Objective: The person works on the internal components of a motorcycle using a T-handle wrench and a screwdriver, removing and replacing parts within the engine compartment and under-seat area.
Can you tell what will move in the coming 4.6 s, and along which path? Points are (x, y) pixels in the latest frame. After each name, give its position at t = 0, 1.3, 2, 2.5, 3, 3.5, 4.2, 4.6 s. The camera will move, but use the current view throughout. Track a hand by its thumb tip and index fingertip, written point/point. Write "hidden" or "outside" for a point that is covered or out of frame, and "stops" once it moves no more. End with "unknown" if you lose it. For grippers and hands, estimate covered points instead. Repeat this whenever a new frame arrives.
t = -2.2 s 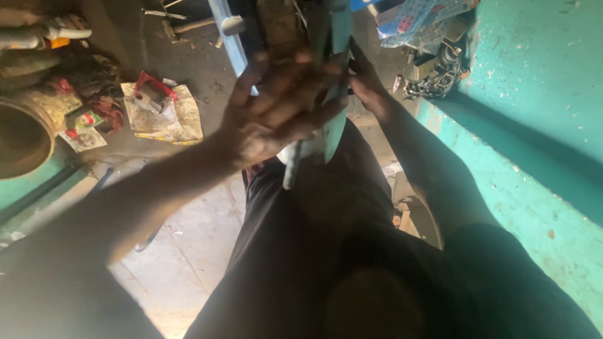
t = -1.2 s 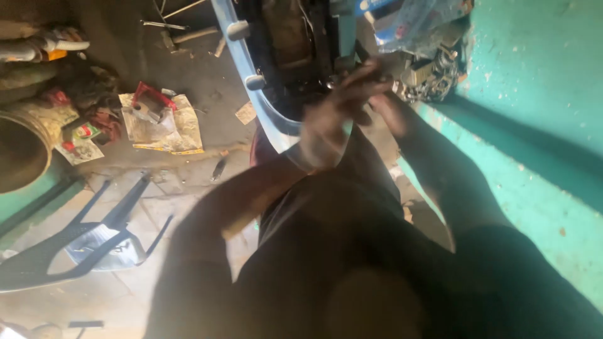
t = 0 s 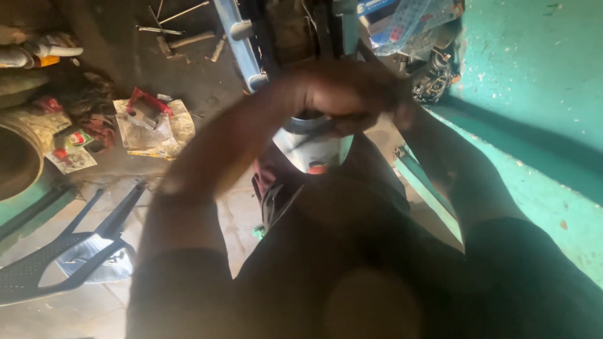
metal T-handle wrench: (344, 115) (370, 95) (391, 81) (379, 105) (371, 61) (377, 63) (207, 212) (209, 285)
left hand: (383, 75)/(377, 79) (364, 126)/(407, 86) (385, 141)/(404, 105) (383, 108)/(413, 88) (353, 85)/(386, 42) (380, 149)/(379, 140) (192, 262)/(209, 237) (174, 304)/(198, 280)
right hand: (355, 72)/(359, 36) (356, 75)/(354, 41) (352, 79)/(361, 45) (358, 68)/(359, 40) (375, 49)/(351, 36) (375, 74)/(355, 36) (355, 59)/(356, 36) (342, 52)/(355, 30)

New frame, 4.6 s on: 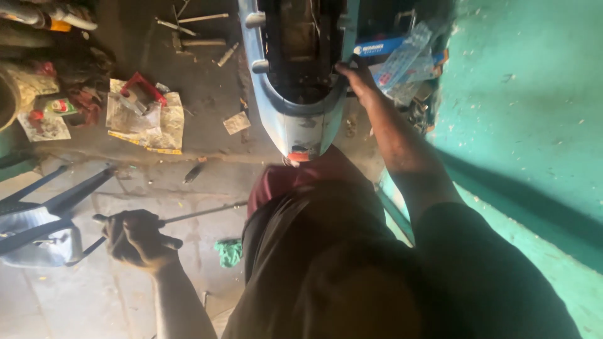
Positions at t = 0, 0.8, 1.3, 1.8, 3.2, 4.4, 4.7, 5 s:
metal T-handle wrench: (170, 221) (249, 229) (428, 49) outside outside outside stops
left hand: (130, 223)/(158, 218) (172, 243)/(196, 236) (376, 93)/(359, 77) (341, 80)/(308, 69) (353, 85)/(347, 95) outside stops
right hand: (336, 65)/(350, 53) (353, 130)/(353, 111) (417, 62)/(404, 64) (459, 24)/(454, 28) outside outside stops

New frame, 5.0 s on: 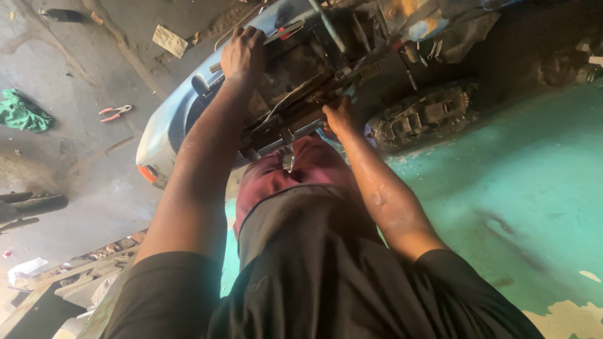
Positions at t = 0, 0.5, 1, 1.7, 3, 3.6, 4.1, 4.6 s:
metal T-handle wrench: (328, 26) (328, 26) (328, 26) (167, 158) (232, 145) (242, 151) (258, 138) (256, 136)
right hand: (324, 106)/(335, 99) (322, 107)/(339, 93) (330, 104)/(341, 95) (346, 101)/(347, 101) (350, 88)/(346, 85) (338, 107)/(327, 102) (324, 128)/(336, 105) (333, 92)/(343, 93)

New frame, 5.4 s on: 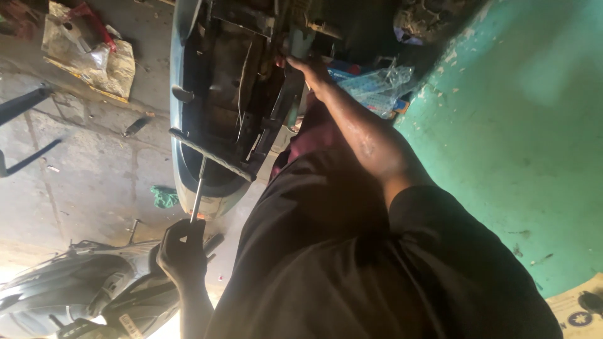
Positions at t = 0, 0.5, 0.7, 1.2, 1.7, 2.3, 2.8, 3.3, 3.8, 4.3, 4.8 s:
metal T-handle wrench: (202, 174) (207, 197) (216, 212) (250, 251) (271, 246) (212, 218) (174, 257) (176, 239) (164, 264) (175, 226) (182, 239)
left hand: (198, 223)/(191, 223) (209, 241)/(202, 242) (215, 251)/(209, 253) (238, 265)/(231, 263) (251, 245)/(239, 239) (226, 172)/(216, 162) (228, 168)/(227, 159) (234, 157)/(233, 147) (234, 160)/(229, 148) (228, 164)/(231, 163) (228, 165)/(229, 167)
right hand: (288, 56)/(285, 58) (321, 72)/(321, 70) (312, 115)/(312, 107) (271, 249)/(265, 210) (280, 252)/(276, 242) (228, 218)/(214, 220) (164, 249)/(161, 253) (176, 232)/(166, 238) (183, 271)/(186, 274) (197, 239)/(195, 238) (182, 245)/(175, 232)

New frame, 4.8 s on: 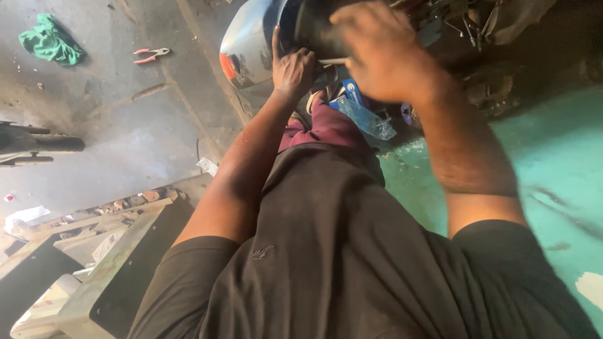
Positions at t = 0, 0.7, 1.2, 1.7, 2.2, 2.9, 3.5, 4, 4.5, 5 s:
metal T-handle wrench: (344, 60) (340, 55) (347, 35) (346, 22) (339, 23) (344, 31) (339, 45) (344, 43) (335, 41) (342, 37)
left hand: (318, 61)/(312, 64) (324, 58)/(313, 56) (324, 59)/(316, 54) (309, 51)/(310, 59) (305, 46)/(309, 46) (321, 63)/(307, 55) (325, 69)/(308, 48) (316, 61)/(306, 55) (309, 45)/(308, 49) (306, 41)/(311, 27)
right hand: (342, 64)/(340, 46) (353, 56)/(338, 50) (356, 52)/(362, 62) (351, 39)/(357, 46) (371, 26)/(345, 24) (367, 39)/(344, 35) (349, 47)/(345, 59) (353, 52)/(343, 36) (356, 50)/(328, 28) (357, 37)/(337, 20)

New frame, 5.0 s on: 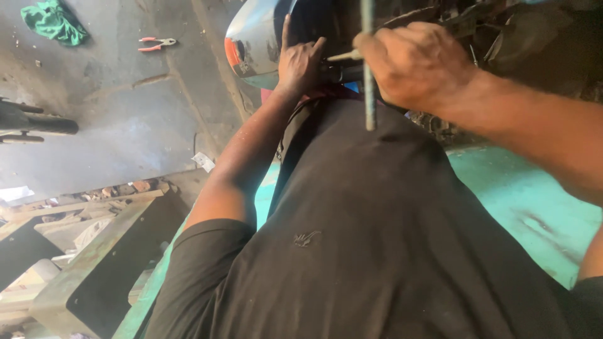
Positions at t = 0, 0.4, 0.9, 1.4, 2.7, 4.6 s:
metal T-handle wrench: (358, 55) (357, 48) (345, 51) (345, 55) (335, 49) hidden
left hand: (316, 50)/(322, 37) (320, 55)/(322, 32) (327, 66)/(320, 34) (337, 66)/(322, 38) (326, 65)/(325, 42) unknown
right hand: (372, 56)/(355, 38) (380, 38)/(356, 17) (359, 52)/(364, 27) (371, 55)/(343, 42) (356, 71)/(345, 63) (341, 89)/(346, 86)

